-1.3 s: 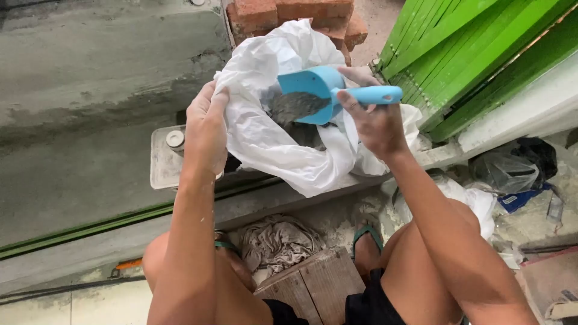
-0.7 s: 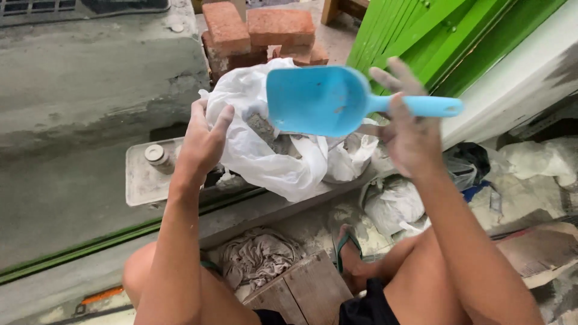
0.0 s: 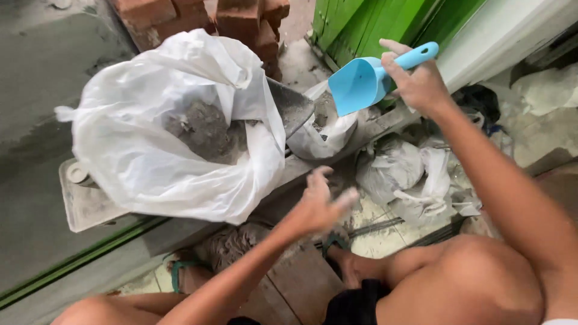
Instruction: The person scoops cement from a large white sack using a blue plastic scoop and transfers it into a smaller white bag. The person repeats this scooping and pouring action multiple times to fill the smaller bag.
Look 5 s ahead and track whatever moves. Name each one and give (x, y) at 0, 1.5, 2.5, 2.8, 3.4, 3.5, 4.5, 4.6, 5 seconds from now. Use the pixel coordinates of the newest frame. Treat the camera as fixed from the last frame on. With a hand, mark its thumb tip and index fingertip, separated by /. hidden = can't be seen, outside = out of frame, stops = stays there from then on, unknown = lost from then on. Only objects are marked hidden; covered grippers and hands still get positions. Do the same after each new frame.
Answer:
blue plastic scoop: (368, 81) (415, 52) (221, 105) (225, 127) (232, 112) (234, 111) (367, 102) (356, 101) (339, 107)
large white plastic bag: (181, 128) (181, 128) (204, 132) (205, 135) (202, 130) (196, 126) (186, 129) stops
left hand: (356, 190)/(332, 169) (287, 213)/(313, 168) (108, 136)/(128, 127) (136, 127)/(145, 132) (114, 125)/(130, 119) (87, 119)/(109, 110) (324, 154)/(309, 155) (313, 141)/(297, 148) (302, 134)/(298, 135)
right hand: (383, 59)/(382, 40) (494, 43)/(459, 49) (241, 126)/(230, 103) (232, 134)/(223, 101) (248, 134)/(227, 108) (252, 132)/(232, 105) (379, 103)/(382, 88) (364, 104)/(368, 90) (345, 107)/(346, 96)

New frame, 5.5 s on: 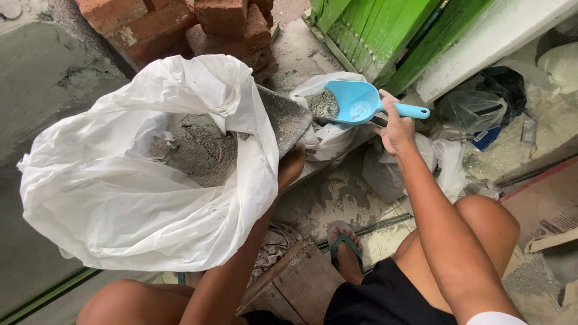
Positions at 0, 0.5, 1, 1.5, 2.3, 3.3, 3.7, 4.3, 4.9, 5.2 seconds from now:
blue plastic scoop: (358, 103) (394, 89) (344, 105) (219, 145) (353, 68) (341, 107) (360, 109) (405, 94) (261, 112) (232, 108)
large white plastic bag: (158, 164) (158, 164) (158, 164) (167, 177) (170, 168) (170, 168) (170, 168) (170, 168) (171, 169) (164, 173)
left hand: (307, 143)/(306, 151) (354, 186)/(341, 138) (45, 199)/outside (107, 207)/(106, 172) (193, 319)/(196, 283) (331, 151)/(325, 136) (328, 157)/(310, 143) (321, 280)/(296, 227) (242, 233)/(263, 233) (253, 258)/(274, 263)
right hand: (385, 98)/(382, 91) (439, 88)/(426, 77) (414, 84)/(376, 80) (235, 154)/(229, 121) (426, 94)/(419, 62) (353, 105)/(359, 98) (389, 109)/(386, 103) (470, 93)/(444, 82) (296, 108)/(292, 93) (261, 118)/(262, 95)

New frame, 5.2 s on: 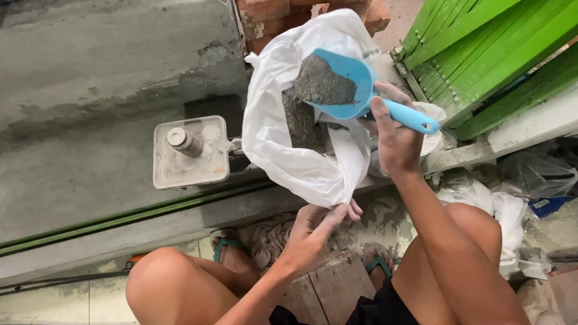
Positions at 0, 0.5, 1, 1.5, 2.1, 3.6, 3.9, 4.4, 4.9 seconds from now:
blue plastic scoop: (350, 88) (344, 105) (454, 95) (452, 134) (419, 133) (443, 117) (384, 109) (345, 96) (332, 110)
large white plastic bag: (307, 113) (301, 111) (308, 112) (300, 108) (300, 108) (300, 108) (303, 112) (291, 109) (296, 110)
left hand: (345, 206)/(358, 220) (334, 198)/(342, 195) (350, 214)/(371, 227) (404, 173)/(376, 153) (398, 153)/(406, 138) (353, 216)/(351, 198) (348, 221)/(352, 211) (285, 177)/(316, 170) (307, 209)/(302, 198)
right hand: (376, 100)/(377, 86) (351, 136)/(356, 114) (512, 144)/(527, 119) (469, 136)/(476, 126) (429, 135)/(431, 124) (540, 118)/(487, 103) (440, 106)/(414, 97) (373, 111)/(377, 92) (341, 151)/(336, 135)

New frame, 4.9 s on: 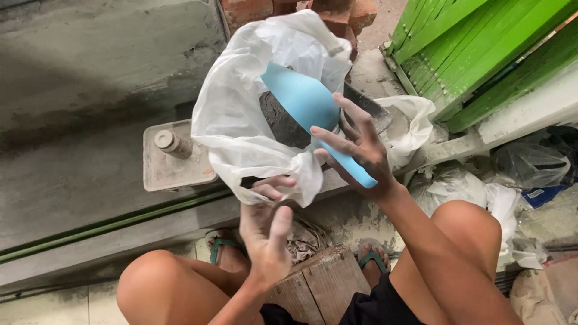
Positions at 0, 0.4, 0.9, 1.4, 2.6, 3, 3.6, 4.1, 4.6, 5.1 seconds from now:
blue plastic scoop: (309, 108) (360, 102) (473, 108) (421, 126) (431, 126) (473, 114) (375, 96) (342, 79) (310, 92) (330, 84)
left hand: (285, 208)/(281, 197) (276, 183)/(295, 190) (358, 234)/(339, 220) (389, 163)/(363, 154) (379, 158)/(368, 145) (391, 207)/(383, 182) (220, 115)/(171, 92) (220, 149)/(244, 140) (293, 240)/(259, 181) (280, 175)/(288, 170)
right hand: (320, 149)/(314, 133) (393, 141)/(398, 109) (537, 124)/(527, 113) (420, 127)/(428, 112) (471, 131)/(461, 126) (530, 128)/(511, 122) (453, 68)/(416, 81) (382, 77)/(376, 69) (319, 124)/(317, 96) (336, 118)/(331, 91)

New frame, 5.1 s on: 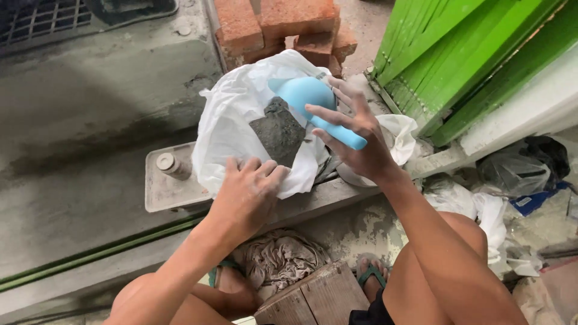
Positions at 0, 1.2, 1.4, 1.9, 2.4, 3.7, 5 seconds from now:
blue plastic scoop: (309, 103) (316, 123) (322, 113) (302, 116) (312, 128) (425, 138) (397, 143)
large white plastic bag: (264, 125) (258, 141) (252, 147) (250, 142) (252, 144) (256, 138) (256, 138)
left hand: (270, 187)/(277, 182) (192, 142)/(196, 117) (178, 147)/(167, 126) (189, 138)/(179, 119) (275, 150)/(260, 93) (377, 159)/(357, 165) (374, 168)/(370, 157)
right hand: (317, 132)/(310, 109) (317, 132)/(314, 111) (328, 121)/(326, 101) (316, 121)/(315, 97) (324, 117)/(320, 97) (436, 144)/(442, 129) (420, 141)/(414, 141)

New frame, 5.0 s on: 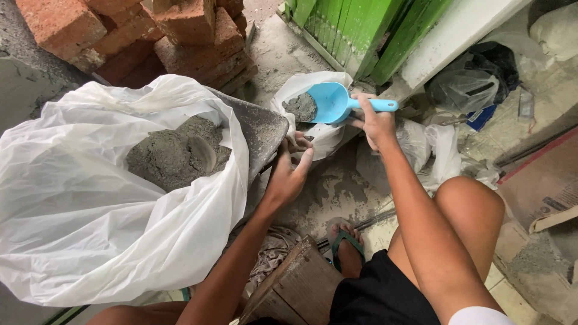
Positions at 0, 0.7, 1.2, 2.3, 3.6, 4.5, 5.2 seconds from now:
blue plastic scoop: (334, 103) (370, 93) (294, 74) (207, 148) (150, 201) (159, 170) (156, 179)
large white plastic bag: (126, 188) (126, 188) (126, 188) (126, 188) (147, 193) (159, 179) (155, 180)
left hand: (311, 152)/(304, 137) (310, 161)/(301, 153) (284, 291)/(262, 239) outside outside/(15, 83) (19, 163)/(49, 128) outside/(17, 123)
right hand: (358, 95)/(352, 94) (421, 93)/(404, 94) (400, 38)/(362, 49) (255, 146)/(249, 131) (185, 222)/(158, 190) (195, 194)/(159, 186) (196, 198)/(165, 190)

